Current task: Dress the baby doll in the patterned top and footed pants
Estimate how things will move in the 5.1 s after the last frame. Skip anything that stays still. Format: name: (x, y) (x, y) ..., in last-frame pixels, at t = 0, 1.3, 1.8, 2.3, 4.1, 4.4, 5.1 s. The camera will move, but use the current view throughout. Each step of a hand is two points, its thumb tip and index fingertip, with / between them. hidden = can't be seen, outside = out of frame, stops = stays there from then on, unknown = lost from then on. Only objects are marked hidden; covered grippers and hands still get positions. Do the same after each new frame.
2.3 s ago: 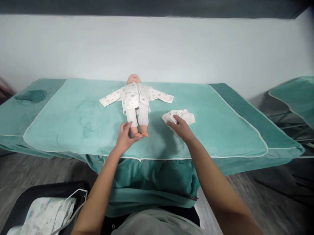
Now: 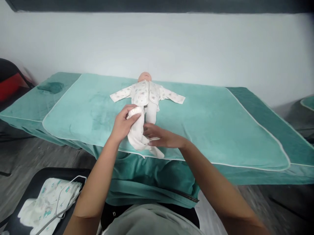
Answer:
white patterned baby pants: (139, 133) (134, 122) (140, 132) (139, 127) (152, 128) (148, 122) (147, 121)
left hand: (139, 114)/(138, 112) (130, 97)/(125, 102) (150, 121)/(148, 118) (139, 117)/(141, 112) (155, 124)/(156, 120) (146, 109)/(149, 105) (152, 104)/(147, 108)
right hand: (150, 130)/(147, 117) (133, 100)/(138, 108) (142, 91)/(136, 98) (141, 110)/(137, 110) (163, 118)/(162, 118) (161, 112)/(162, 112) (149, 107)/(151, 108)

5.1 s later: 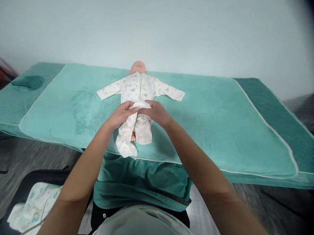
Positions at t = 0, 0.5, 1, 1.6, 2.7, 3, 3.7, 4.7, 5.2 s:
white patterned baby pants: (135, 127) (134, 127) (133, 128) (133, 126) (135, 141) (135, 141) (131, 137) (133, 128) (132, 127)
left hand: (141, 107)/(135, 111) (136, 101)/(134, 102) (132, 106)/(132, 106) (131, 109)/(133, 105) (120, 137)/(121, 136) (123, 136)/(124, 136) (119, 123)/(120, 123) (119, 112)/(119, 111) (121, 128)/(120, 132)
right hand: (137, 110)/(141, 111) (132, 110)/(132, 107) (132, 118)/(131, 116) (133, 122)/(130, 118) (128, 126)/(132, 126) (129, 126)/(132, 127) (129, 129)/(129, 125) (133, 117)/(131, 115) (132, 114)/(132, 113)

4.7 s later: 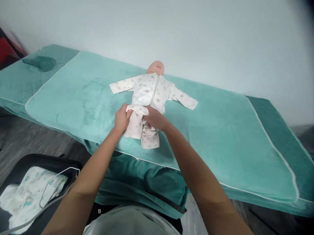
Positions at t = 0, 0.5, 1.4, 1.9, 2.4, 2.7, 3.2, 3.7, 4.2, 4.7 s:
white patterned baby pants: (141, 127) (141, 126) (143, 126) (143, 126) (143, 126) (142, 129) (142, 128) (146, 118) stops
white patterned baby top: (152, 91) (152, 91) (152, 88) (171, 94) (173, 101) (177, 94) stops
left hand: (131, 108)/(130, 108) (131, 125)/(128, 129) (139, 105)/(139, 100) (123, 90)/(122, 94) (129, 107)/(130, 108) (129, 117)/(131, 116) (129, 115)/(127, 114) (136, 93)/(134, 94) (137, 92)/(138, 92) (137, 105)/(136, 101)
right hand: (144, 116)/(142, 114) (144, 113)/(144, 112) (153, 106)/(156, 103) (186, 100)/(184, 106) (186, 114)/(188, 116) (155, 121)/(156, 122) (156, 122)/(158, 123) (163, 97)/(164, 100) (164, 98)/(164, 99) (161, 107)/(163, 105)

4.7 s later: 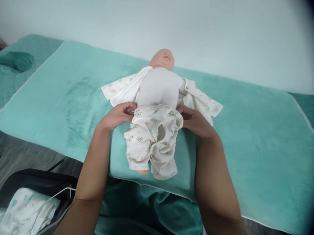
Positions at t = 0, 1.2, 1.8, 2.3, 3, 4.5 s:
white patterned baby pants: (153, 137) (154, 132) (153, 133) (153, 135) (154, 126) (154, 122)
left hand: (137, 119)/(136, 113) (142, 100)/(144, 94) (139, 100)/(139, 93) (143, 107)/(141, 103) (145, 82)/(139, 86) (139, 85)/(138, 86)
right hand: (172, 123)/(174, 117) (171, 101)/(173, 94) (175, 101)/(177, 97) (180, 108)/(179, 103) (178, 92)/(180, 95) (175, 94)/(175, 99)

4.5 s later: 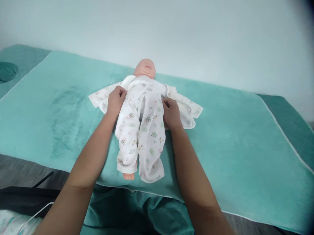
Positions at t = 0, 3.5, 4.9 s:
left hand: (126, 93)/(125, 94) (125, 97)/(126, 92) (137, 80)/(132, 83)
right hand: (159, 101)/(160, 105) (162, 98)/(163, 96) (156, 88)/(159, 89)

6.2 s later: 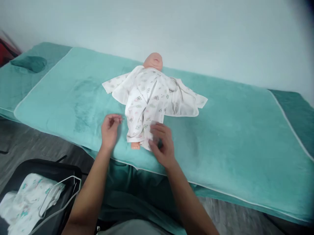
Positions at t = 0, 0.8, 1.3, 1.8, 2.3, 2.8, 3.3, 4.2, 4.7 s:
white patterned baby top: (178, 98) (178, 98) (178, 98) (178, 98) (178, 98) (178, 98) (178, 98) (171, 99) (168, 88)
left hand: (120, 118)/(120, 116) (132, 146)/(132, 141) (129, 149)/(128, 141) (119, 127)/(121, 122) (131, 110)/(136, 108) (135, 112)/(139, 105) (133, 107)/(136, 104) (118, 95)/(116, 94) (127, 82)/(125, 83)
right hand: (150, 138)/(151, 131) (139, 146)/(137, 146) (151, 150)/(152, 146) (164, 147)/(162, 144) (155, 116)/(152, 113) (159, 113)/(157, 115) (157, 119)/(154, 118) (175, 95)/(178, 92) (166, 84)/(170, 83)

